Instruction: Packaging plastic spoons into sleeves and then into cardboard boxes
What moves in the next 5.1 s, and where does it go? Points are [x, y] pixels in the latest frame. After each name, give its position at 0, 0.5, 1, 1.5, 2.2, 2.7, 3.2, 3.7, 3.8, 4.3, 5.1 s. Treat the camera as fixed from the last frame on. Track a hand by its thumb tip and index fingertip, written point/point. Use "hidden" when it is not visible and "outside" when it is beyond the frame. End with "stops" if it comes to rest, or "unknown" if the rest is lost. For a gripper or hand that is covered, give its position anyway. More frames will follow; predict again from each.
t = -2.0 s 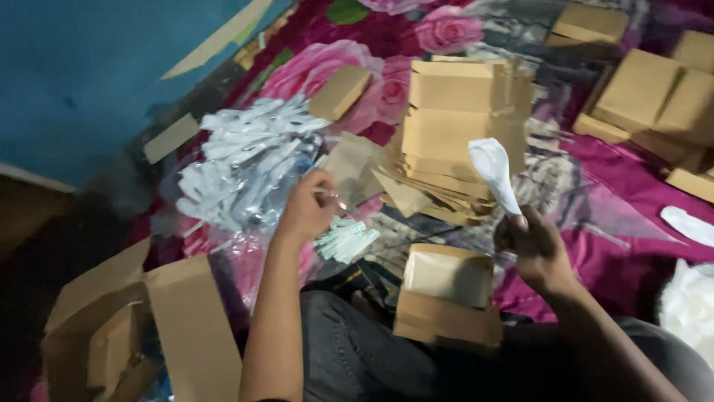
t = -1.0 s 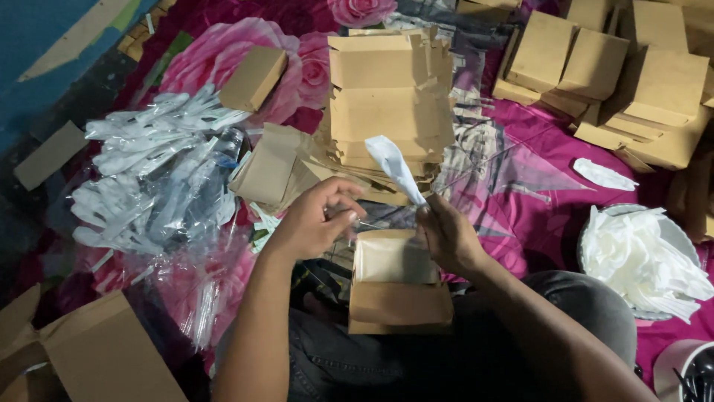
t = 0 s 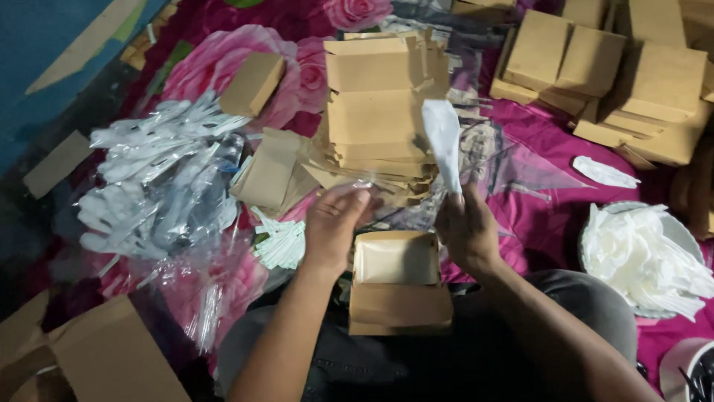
white plastic spoon with napkin: [445, 143] [378, 208] [378, 226] [376, 222] [377, 205] [377, 204] [377, 204] [375, 200] [369, 199] [353, 190] [355, 186]
clear plastic sleeve: [357, 190] [310, 179] [308, 198] [320, 197] [322, 168] [332, 169] [353, 177] [338, 181] [330, 173] [319, 175] [357, 186]
left hand: [365, 194]/[362, 185] [309, 189]/[311, 180] [314, 207]/[312, 205] [311, 231]/[321, 174] [325, 186]/[305, 159] [339, 191]/[324, 163] [358, 198]/[343, 166] [397, 205]/[386, 199] [389, 197]/[378, 196] [362, 190]/[357, 175] [410, 219]/[400, 225]
right hand: [458, 193]/[449, 204] [431, 234]/[417, 239] [428, 247]/[414, 248] [429, 248]/[409, 233] [422, 229]/[421, 246] [417, 227]/[419, 249] [416, 230]/[417, 252] [411, 229]/[405, 237] [414, 226]/[405, 223] [411, 227]/[406, 216] [411, 223]/[428, 204]

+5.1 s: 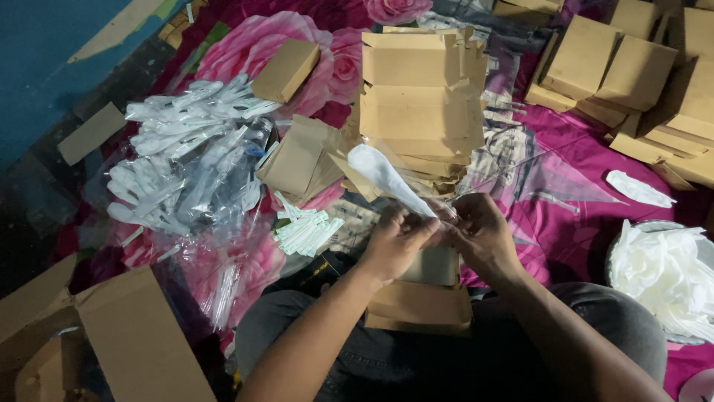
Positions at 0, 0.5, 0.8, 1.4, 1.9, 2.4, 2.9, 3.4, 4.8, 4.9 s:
white plastic spoon with napkin: [387, 180] [276, 146] [205, 154] [199, 155] [220, 154] [225, 153] [277, 148] [317, 155] [367, 167] [370, 165]
clear plastic sleeve: [389, 180] [281, 146] [217, 153] [207, 154] [229, 153] [235, 152] [283, 148] [324, 156] [372, 172] [375, 169]
green and white toothpick packet: hidden hidden hidden hidden hidden hidden [404, 189] [408, 189] [387, 187] [389, 183]
left hand: [443, 217]/[432, 223] [345, 170]/[344, 158] [262, 143]/[248, 140] [247, 146]/[233, 140] [280, 150]/[262, 144] [285, 152]/[264, 145] [345, 165]/[327, 150] [380, 180]/[366, 161] [418, 199]/[398, 199] [422, 202]/[402, 203]
right hand: [440, 223]/[457, 205] [444, 227]/[441, 214] [364, 234]/[365, 228] [335, 237]/[349, 224] [382, 209]/[377, 205] [334, 210]/[331, 202] [426, 204]/[424, 190] [431, 204]/[433, 189] [428, 204]/[441, 187] [429, 207]/[440, 186]

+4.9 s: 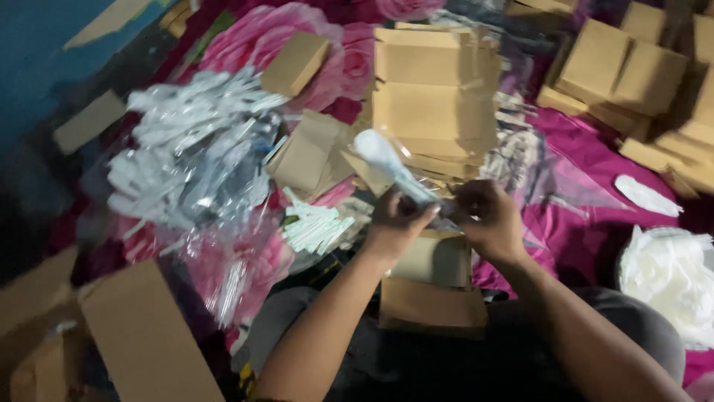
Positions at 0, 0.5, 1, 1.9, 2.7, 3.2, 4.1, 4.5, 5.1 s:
white plastic spoon with napkin: [392, 166] [346, 141] [304, 141] [243, 146] [352, 150] [348, 150] [382, 160] [400, 168] [399, 168]
clear plastic sleeve: [396, 171] [350, 141] [308, 141] [252, 144] [360, 153] [357, 153] [390, 168] [407, 176] [406, 175]
green and white toothpick packet: [411, 185] [378, 154] [333, 147] [269, 140] [390, 170] [387, 169] [408, 180] [421, 186] [420, 185]
clear wrapped straw: hidden hidden [233, 298] [389, 193] [437, 199] [439, 200] [425, 193] [424, 189] [422, 184]
left hand: [446, 206]/[423, 206] [395, 173]/[392, 157] [346, 160]/[352, 163] [301, 141]/[289, 135] [409, 188]/[397, 168] [406, 177]/[394, 178] [435, 200]/[421, 195] [452, 203]/[440, 196] [448, 209]/[433, 198]
right hand: [450, 210]/[462, 190] [404, 216]/[398, 208] [334, 241]/[330, 237] [403, 214]/[392, 200] [476, 223]/[470, 214] [482, 222]/[473, 214] [466, 221]/[466, 208] stops

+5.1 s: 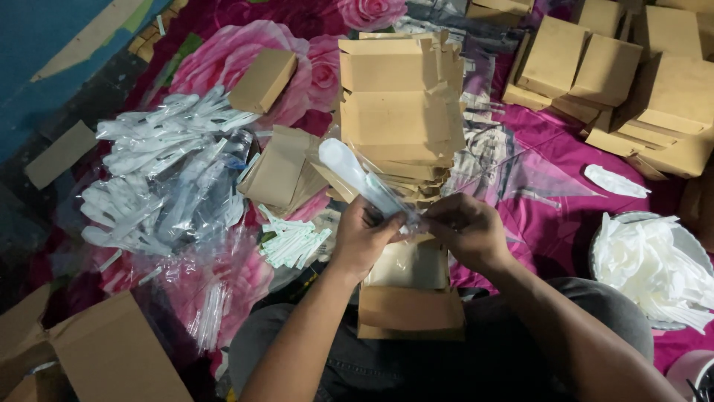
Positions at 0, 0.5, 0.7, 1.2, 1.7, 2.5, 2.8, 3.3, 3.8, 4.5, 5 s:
white plastic spoon with napkin: [358, 178] [362, 179] [368, 181] [337, 173] [347, 175] [360, 180] [361, 181] [394, 182] [386, 213] [398, 269] [399, 270]
clear plastic sleeve: [366, 184] [370, 185] [375, 188] [345, 176] [355, 180] [370, 185] [371, 185] [397, 186] [388, 217] [399, 270] [401, 271]
green and white toothpick packet: [380, 193] [383, 194] [385, 193] [358, 182] [368, 185] [380, 191] [381, 191] hidden hidden hidden hidden
clear wrapped straw: [387, 191] [390, 191] [393, 193] [366, 179] [374, 183] [387, 188] [388, 188] hidden hidden hidden hidden
left hand: [407, 214]/[393, 205] [416, 217]/[401, 205] [422, 219]/[407, 211] [393, 198]/[374, 209] [404, 204]/[384, 216] [419, 217]/[402, 208] [423, 217]/[407, 209] [426, 235]/[405, 208] [374, 195]/[359, 181] [369, 256]/[364, 241] [377, 269]/[383, 252]
right hand: [427, 226]/[432, 211] [427, 220]/[434, 203] [425, 224]/[434, 201] [401, 253]/[416, 220] [429, 226]/[429, 206] [419, 220]/[434, 198] [418, 219]/[428, 199] [413, 225]/[421, 212] [423, 240]/[420, 226] [421, 265]/[424, 256] [425, 281]/[419, 274]

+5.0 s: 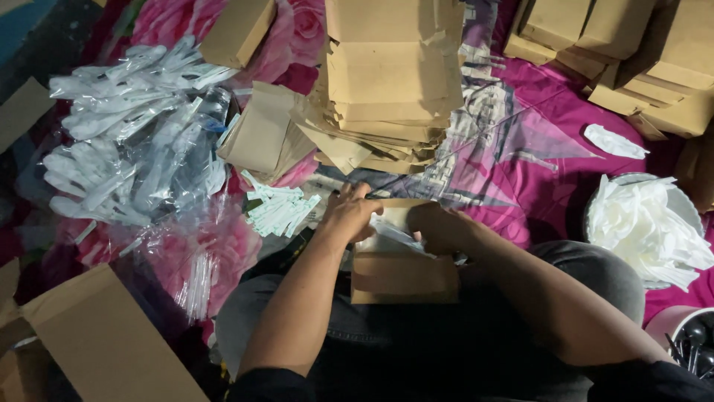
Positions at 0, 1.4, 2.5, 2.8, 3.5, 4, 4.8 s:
brown cardboard box with hinged lid: [404, 252] [404, 244] [405, 246] [401, 230] [402, 225] [405, 232] [409, 246]
left hand: [371, 233]/[377, 216] [365, 270]/[360, 259] [364, 286]/[356, 255] [360, 234]/[354, 219] [366, 217]/[363, 200] [365, 224]/[367, 207] [384, 243]/[379, 229]
right hand: [419, 245]/[414, 238] [451, 272]/[431, 250] [451, 262]/[436, 236] [419, 244]/[421, 218] [422, 215]/[424, 199] [430, 218]/[430, 201] [426, 222]/[425, 200]

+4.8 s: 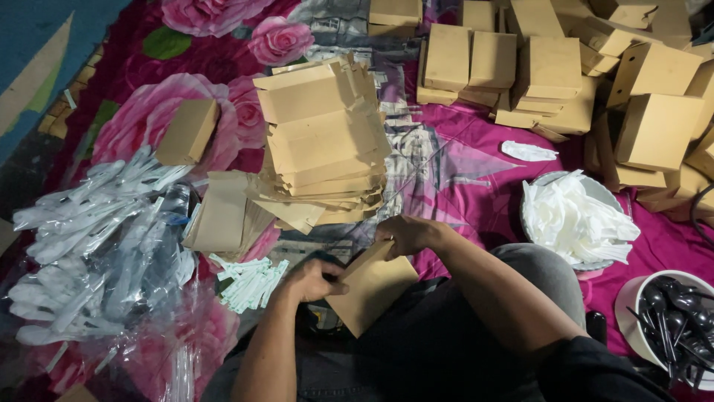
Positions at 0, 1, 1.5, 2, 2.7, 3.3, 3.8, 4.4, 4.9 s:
brown cardboard box with hinged lid: [371, 287] [355, 304] [350, 306] [358, 304] [475, 69] [501, 53] [502, 39] stops
flat unfolded cardboard box blank: [318, 123] [318, 123] [318, 123] [318, 123] [318, 123] [318, 123] [309, 122] [316, 130] [479, 292]
left hand: [349, 290]/[345, 278] [363, 261]/[367, 250] [371, 263]/[372, 256] [378, 290]/[369, 249] [320, 260]/[314, 236] [325, 256]/[316, 238] [322, 254]/[313, 236] [323, 235]/[314, 202] [447, 317]/[446, 311]
right hand: [385, 260]/[381, 241] [378, 277]/[365, 251] [380, 277]/[365, 253] [377, 281]/[354, 264] [488, 95]/[492, 103] [520, 59]/[511, 70] [327, 185]/[320, 154] [333, 182]/[343, 183] [492, 305]/[478, 300]

